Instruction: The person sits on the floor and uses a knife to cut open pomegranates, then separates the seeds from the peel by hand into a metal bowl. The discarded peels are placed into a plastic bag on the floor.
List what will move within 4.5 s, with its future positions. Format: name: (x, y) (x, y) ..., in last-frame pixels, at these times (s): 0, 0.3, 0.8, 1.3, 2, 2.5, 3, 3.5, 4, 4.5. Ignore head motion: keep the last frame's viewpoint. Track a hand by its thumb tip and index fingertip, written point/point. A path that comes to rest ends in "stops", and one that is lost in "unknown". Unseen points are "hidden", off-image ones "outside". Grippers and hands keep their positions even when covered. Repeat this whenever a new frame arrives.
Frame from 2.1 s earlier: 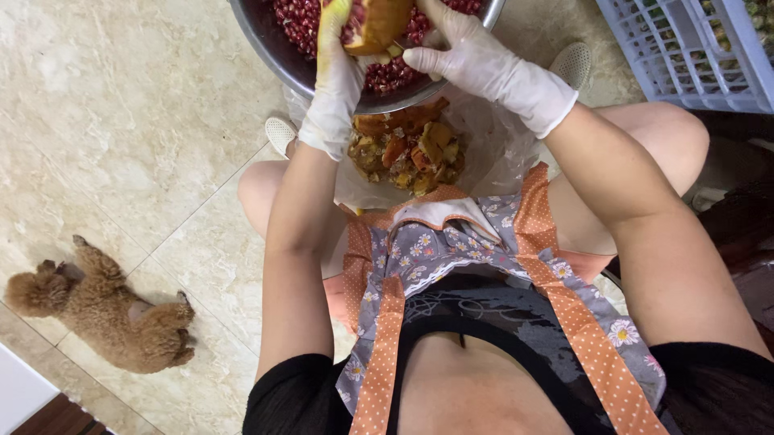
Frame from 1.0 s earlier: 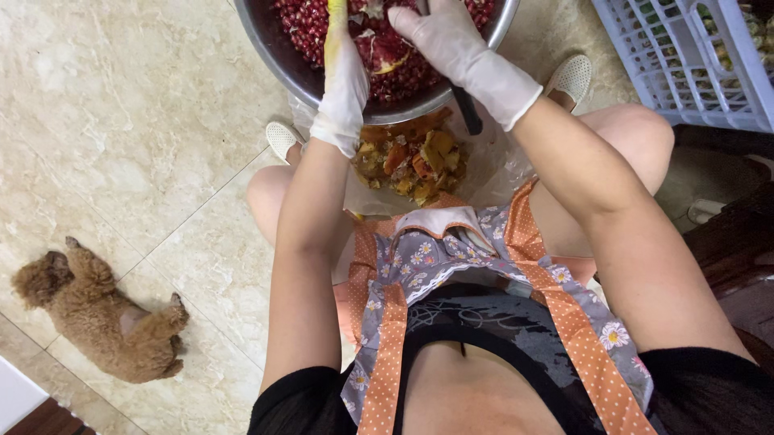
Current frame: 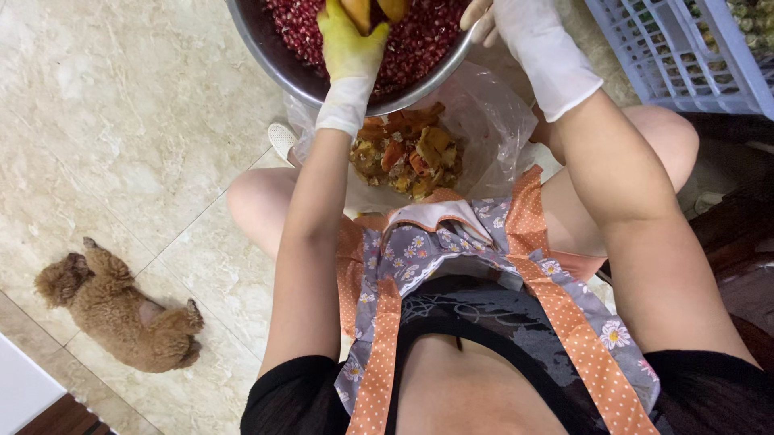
yellow-orange pomegranate: (370, 12) (376, 19) outside outside outside (379, 14) (373, 21) (362, 14) (375, 13) (371, 10)
black-handled knife: (460, 49) (461, 35) (462, 4) (394, 19) (393, 27) (392, 50) (407, 36) (409, 12) (401, 15) (407, 24)
left hand: (382, 29)/outside (369, 11)/(372, 13) outside outside outside (349, 9)/(361, 13) outside outside (356, 2)/(379, 3) outside
right hand: outside (446, 36)/(440, 11) (463, 6)/outside (407, 60)/(402, 48) (407, 65)/(401, 60) (406, 78)/(395, 79) (421, 64)/(412, 65) (416, 29)/(411, 24) (423, 45)/(414, 46) (419, 67)/(412, 70)

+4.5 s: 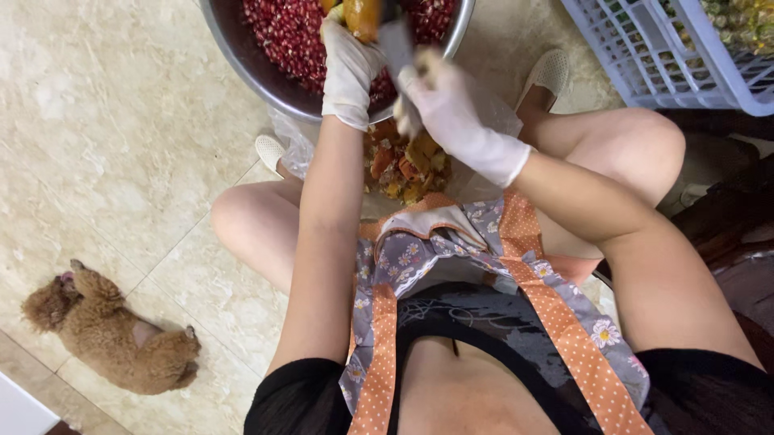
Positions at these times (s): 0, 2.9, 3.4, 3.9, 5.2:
black-handled knife: (393, 29) (427, 26) (409, 17) (386, 14) (394, 22)
left hand: (339, 2)/outside outside outside outside (337, 9)/outside
right hand: (407, 71)/(401, 73) (432, 22)/(423, 20) (421, 38)/(418, 44) (401, 59)/(392, 70) (405, 66)/(396, 76)

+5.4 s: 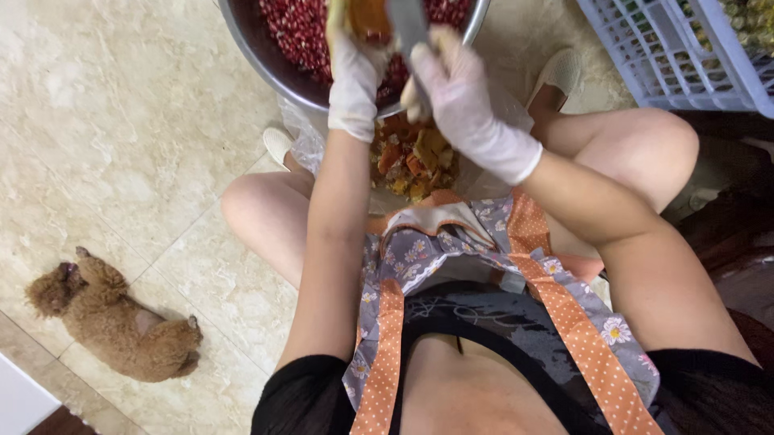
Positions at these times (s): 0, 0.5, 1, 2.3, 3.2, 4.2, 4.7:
yellow-orange pomegranate: (368, 18) (364, 23) (357, 14) stops
black-handled knife: (406, 17) (409, 24) (408, 33) (396, 35) (394, 43) (418, 20) (427, 16)
left hand: (343, 6)/outside outside (362, 13)/outside (349, 6)/outside (339, 4)/outside (331, 11)/outside (328, 3)/outside
right hand: (416, 58)/(405, 65) (425, 43)/(411, 60) (420, 62)/(408, 75) (416, 59)/(409, 61) (414, 67)/(408, 77) (431, 46)/(420, 51) (415, 48)/(404, 53)

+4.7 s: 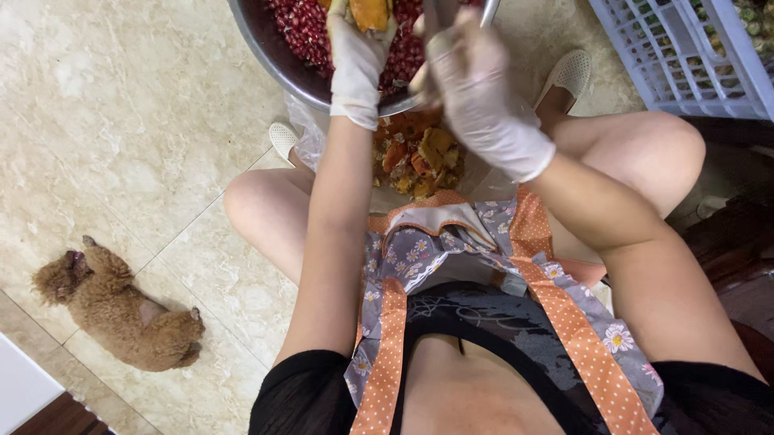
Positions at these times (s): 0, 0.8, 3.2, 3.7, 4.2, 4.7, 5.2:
yellow-orange pomegranate: (366, 13) (366, 13) hidden (365, 47) (360, 50) (351, 50) (352, 48)
black-handled knife: (439, 14) (409, 18) (431, 22) (519, 17) (489, 68) (499, 55) (479, 59)
left hand: outside (358, 2)/outside unknown
right hand: (426, 47)/(415, 51) (414, 74)/(403, 76) (436, 41)/(424, 48) (446, 29)/(441, 14) (428, 62)/(450, 58) (430, 44)/(435, 24) (421, 48)/(438, 47)

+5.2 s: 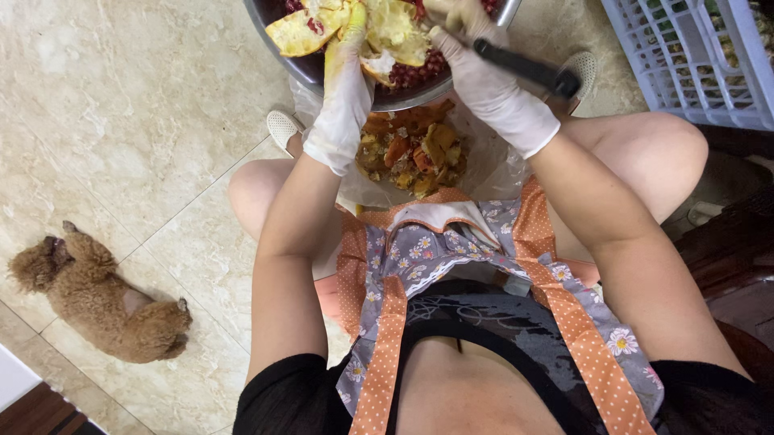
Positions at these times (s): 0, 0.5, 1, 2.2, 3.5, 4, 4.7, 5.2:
yellow-orange pomegranate: (357, 31) (360, 28) (409, 61) (395, 50) (418, 153) stops
black-handled knife: (486, 50) (520, 28) (515, 64) (565, 18) (500, 77) (503, 69) (480, 62) (464, 77)
pale pomegranate membrane scraps: hidden hidden hidden hidden hidden hidden (340, 2) outside
left hand: (355, 15)/(371, 6) (366, 18)/(369, 12) (365, 15)/(395, 1) (338, 11)/(363, 10) unknown
right hand: (428, 35)/(445, 35) outside (432, 38)/(451, 37) outside outside/(472, 14) outside (473, 14)/outside (437, 27)/outside

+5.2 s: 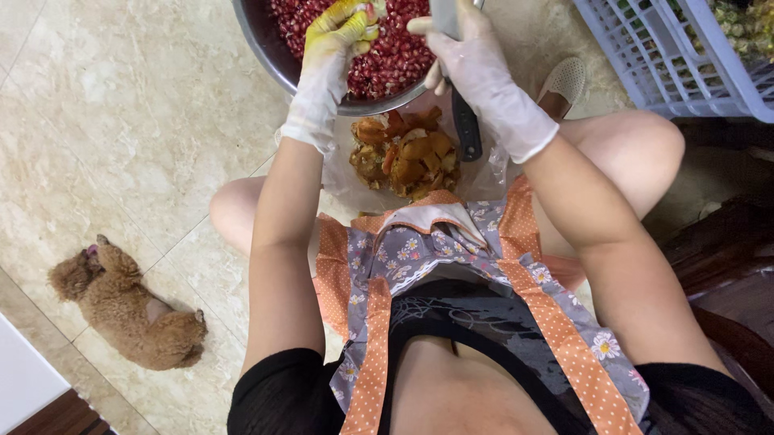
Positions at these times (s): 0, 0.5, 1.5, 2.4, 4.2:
black-handled knife: (458, 80) (444, 86) (463, 114) (457, 103) (533, 61)
pale pomegranate membrane scraps: (374, 11) (393, 29) (398, 35) (405, 31) hidden
left hand: (362, 12)/(367, 2) (392, 45)/(387, 25) (405, 56)/(394, 18) (397, 54)/(385, 22) outside
right hand: (429, 34)/outside (406, 38)/(406, 33) (412, 40)/(417, 23) (416, 32)/(420, 29) (518, 1)/outside

